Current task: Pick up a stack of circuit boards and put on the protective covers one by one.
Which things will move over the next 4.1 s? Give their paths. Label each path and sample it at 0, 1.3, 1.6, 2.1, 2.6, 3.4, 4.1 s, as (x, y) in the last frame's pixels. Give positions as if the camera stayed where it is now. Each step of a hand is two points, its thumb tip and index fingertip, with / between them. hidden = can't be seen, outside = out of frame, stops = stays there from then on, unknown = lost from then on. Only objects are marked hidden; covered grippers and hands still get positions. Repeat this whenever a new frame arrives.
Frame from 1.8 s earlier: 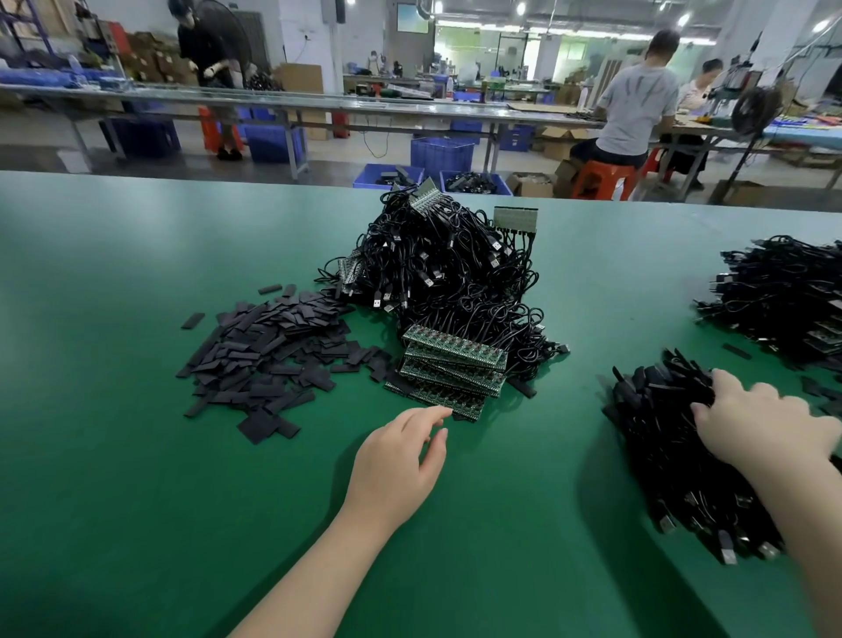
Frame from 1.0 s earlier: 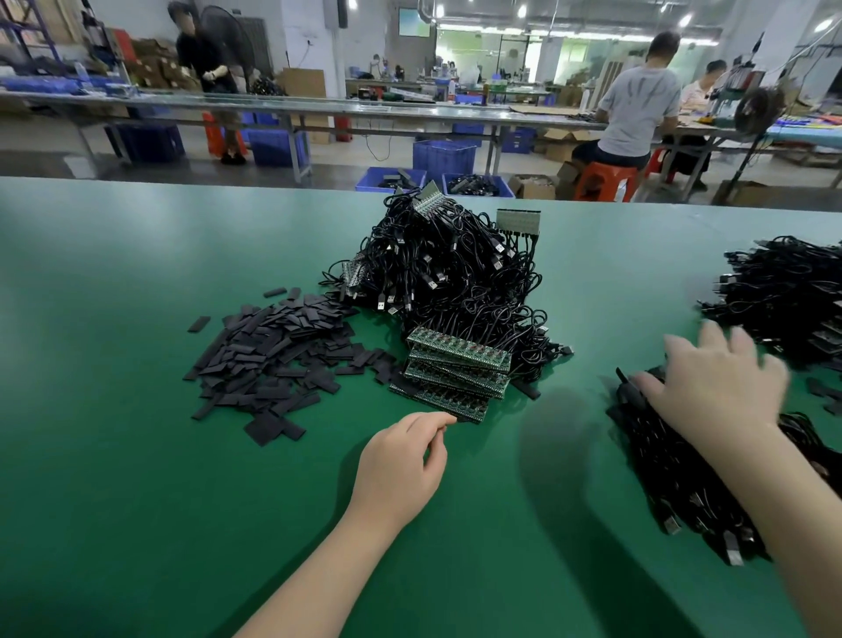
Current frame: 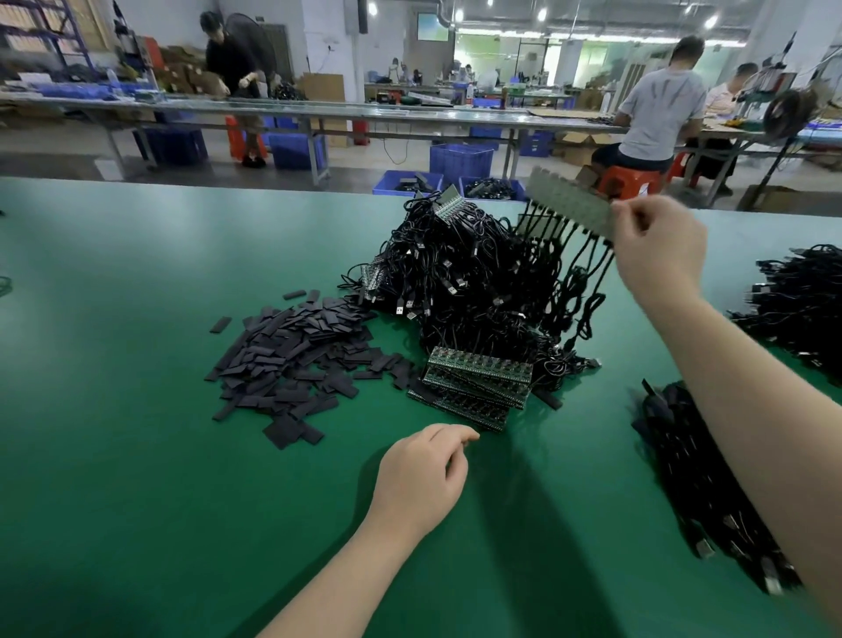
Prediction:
green circuit board strip with black USB cables: (566, 243) (449, 488) (427, 511) (449, 530) (453, 532) (457, 533) (450, 541)
black USB cable with small circuit board: hidden hidden hidden hidden (512, 528) (528, 531) (538, 510)
left hand: (456, 446)/(476, 434) (397, 452)/(398, 436) (388, 465)/(410, 415) (464, 422)/(459, 415) (459, 423)/(455, 423) (474, 454)/(465, 451) (479, 452)/(472, 433)
right hand: (620, 201)/(610, 211) (511, 449)/(518, 424) (482, 476)/(486, 429) (503, 464)/(506, 427) (474, 431)/(474, 434) (472, 442)/(481, 454) (552, 396)/(550, 406)

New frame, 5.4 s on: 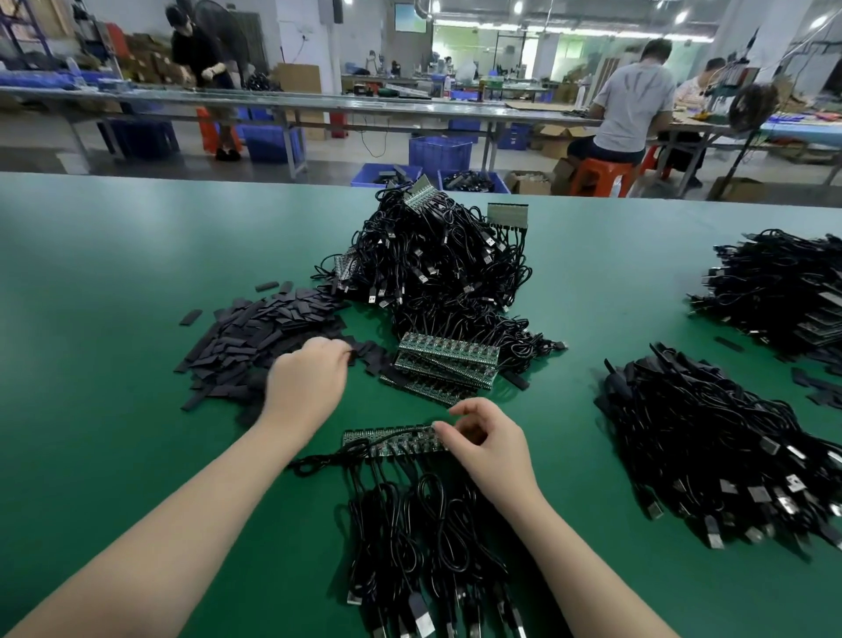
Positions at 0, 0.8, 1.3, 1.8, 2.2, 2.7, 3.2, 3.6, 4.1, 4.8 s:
black USB cable with small circuit board: (355, 450) (328, 462) (328, 462) (327, 459) (327, 459) (326, 459) (330, 453) stops
flat black protective sleeve: (345, 347) (466, 412) (480, 411) (470, 416) (468, 416) (457, 420) stops
left hand: (339, 351)/(345, 347) (450, 425)/(461, 402) (439, 431)/(438, 420) (442, 432)/(442, 423) (445, 430)/(446, 425) (441, 430)/(436, 414) (439, 436)/(444, 414) (440, 432)/(441, 409) (443, 435)/(446, 419) (443, 433)/(448, 417)
right hand: (435, 422)/(447, 417) (452, 420)/(453, 403) (461, 413)/(464, 412) (452, 421)/(454, 415) (451, 421)/(451, 406) (441, 428)/(443, 409) (445, 427)/(445, 413) stops

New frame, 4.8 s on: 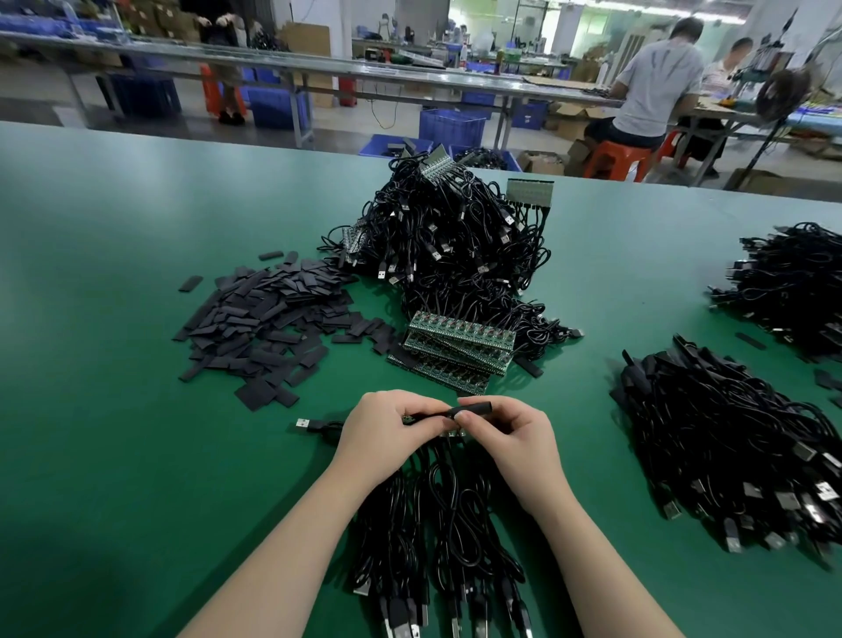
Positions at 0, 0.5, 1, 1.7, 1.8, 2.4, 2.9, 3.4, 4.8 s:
black USB cable with small circuit board: (338, 430) (337, 430) (337, 427) (407, 420) (407, 422) (411, 422) (412, 426) (417, 421) (410, 416)
flat black protective sleeve: (472, 409) (477, 407) (472, 408) (474, 403) (474, 406) (479, 402) (480, 410) (475, 407) (457, 397)
left hand: (454, 420)/(461, 404) (453, 418)/(457, 403) (442, 415)/(451, 404) (446, 413)/(453, 403) (448, 419)/(455, 403) (449, 416)/(453, 405) (450, 421)/(453, 411) (449, 416)/(453, 394) (446, 415)/(442, 390)
right hand: (455, 416)/(456, 405) (459, 411)/(459, 397) (456, 417)/(456, 397) (461, 416)/(461, 387) (459, 418)/(460, 393) (459, 414)/(460, 400) (455, 416)/(458, 411) (450, 417)/(453, 403) (472, 404)/(472, 388)

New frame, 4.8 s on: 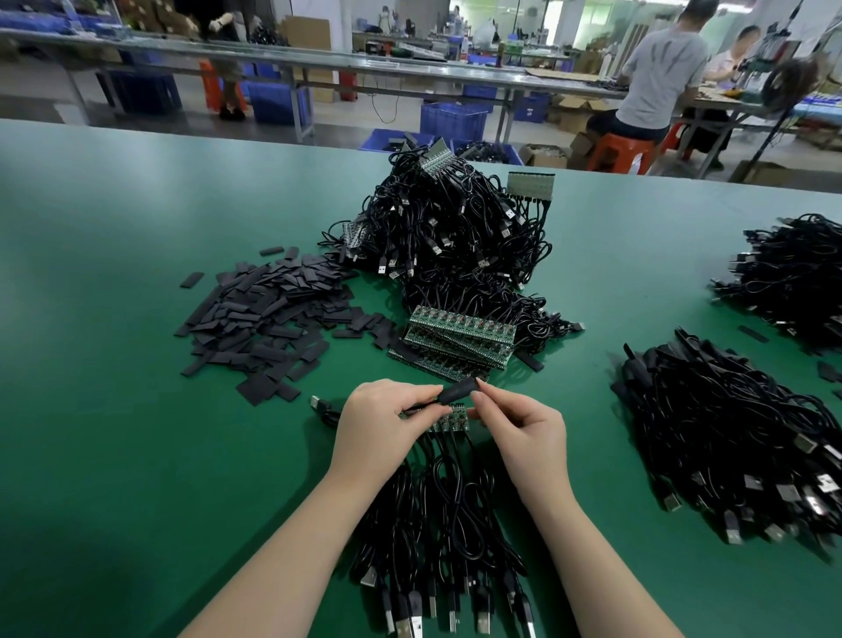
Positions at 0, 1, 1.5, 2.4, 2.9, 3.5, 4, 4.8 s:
black USB cable with small circuit board: (410, 409) (401, 409) (410, 407) (405, 405) (406, 404) (428, 394) (401, 384) (718, 411)
flat black protective sleeve: (458, 391) (444, 396) (457, 390) (455, 390) (458, 393) (479, 389) (447, 336) (661, 348)
left hand: (446, 408)/(443, 383) (443, 404)/(437, 380) (447, 405)/(448, 379) (442, 407)/(444, 383) (441, 402)/(441, 385) (428, 397)/(427, 386) (409, 376)/(411, 363) (366, 373)/(377, 354)
right hand: (473, 397)/(472, 382) (461, 404)/(456, 399) (472, 393)/(466, 402) (469, 398)/(469, 380) (473, 397)/(474, 390) (488, 393)/(491, 387) (416, 358)/(405, 363) (677, 352)/(688, 354)

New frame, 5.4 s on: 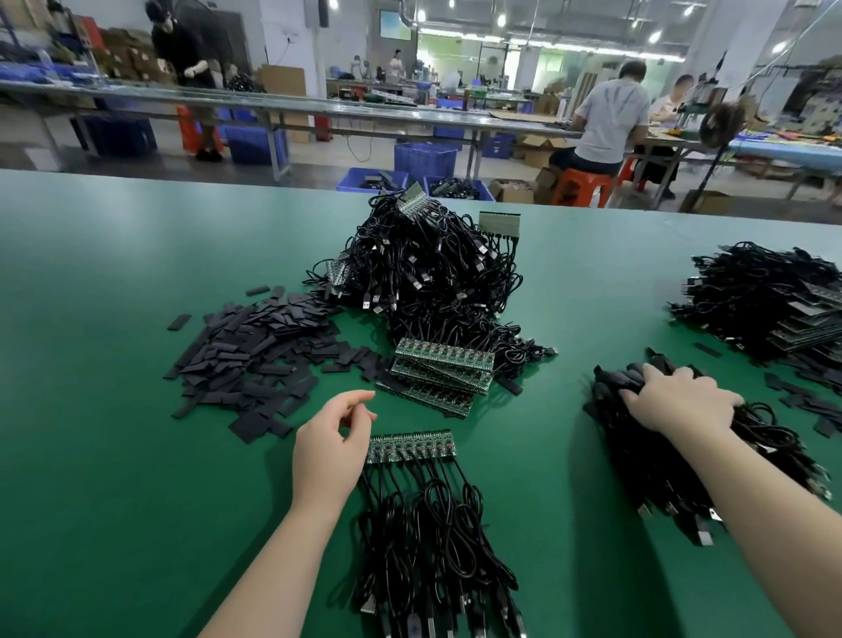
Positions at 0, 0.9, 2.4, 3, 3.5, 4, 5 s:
black USB cable with small circuit board: hidden (480, 513) (475, 519) (480, 502) (444, 365) (363, 436) (351, 440)
flat black protective sleeve: hidden hidden hidden hidden hidden (294, 379) (468, 407)
left hand: (359, 408)/(373, 395) (440, 438)/(433, 420) (435, 443)/(443, 426) (438, 441)/(444, 425) (383, 361)/(392, 340) (317, 383)/(312, 366) (468, 413)/(473, 391)
right hand: (626, 390)/(651, 376) (441, 435)/(439, 430) (434, 436)/(446, 446) (471, 413)/(472, 426) (516, 324)/(520, 323) (443, 444)/(450, 432) (467, 395)/(458, 393)

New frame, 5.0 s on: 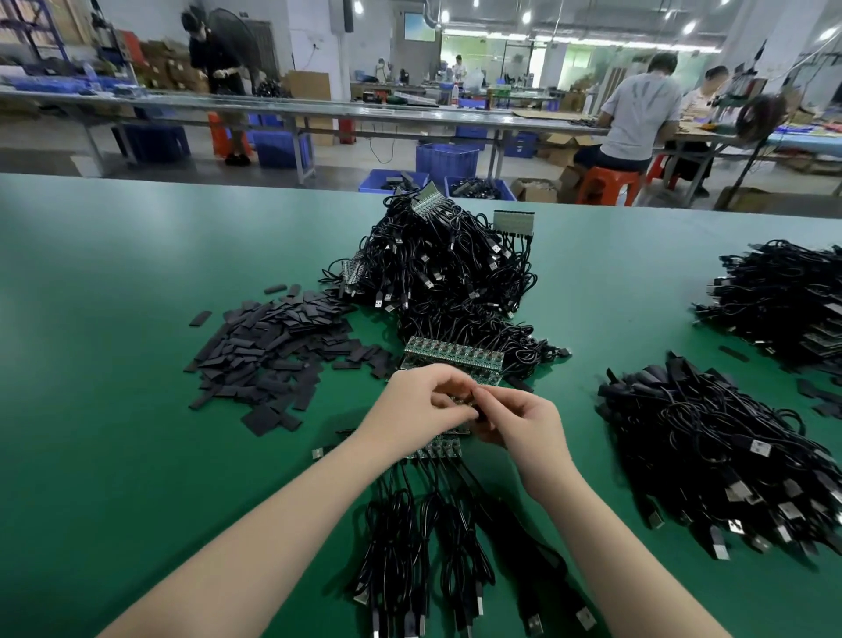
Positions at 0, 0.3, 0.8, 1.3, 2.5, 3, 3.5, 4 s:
black USB cable with small circuit board: (350, 435) (350, 435) (350, 435) (356, 424) (366, 424) stops
flat black protective sleeve: (474, 405) (481, 418) (490, 405) (492, 408) stops
left hand: (473, 411)/(479, 389) (479, 426)/(481, 403) (476, 417)/(484, 406) (449, 418)/(440, 400) (448, 420)/(456, 407) stops
right hand: (473, 394)/(464, 391) (484, 396)/(480, 388) (483, 412)/(479, 399) (480, 411)/(483, 414) (492, 406)/(493, 411) (493, 407)/(495, 412) (479, 415)/(488, 407) (480, 415)/(487, 413)

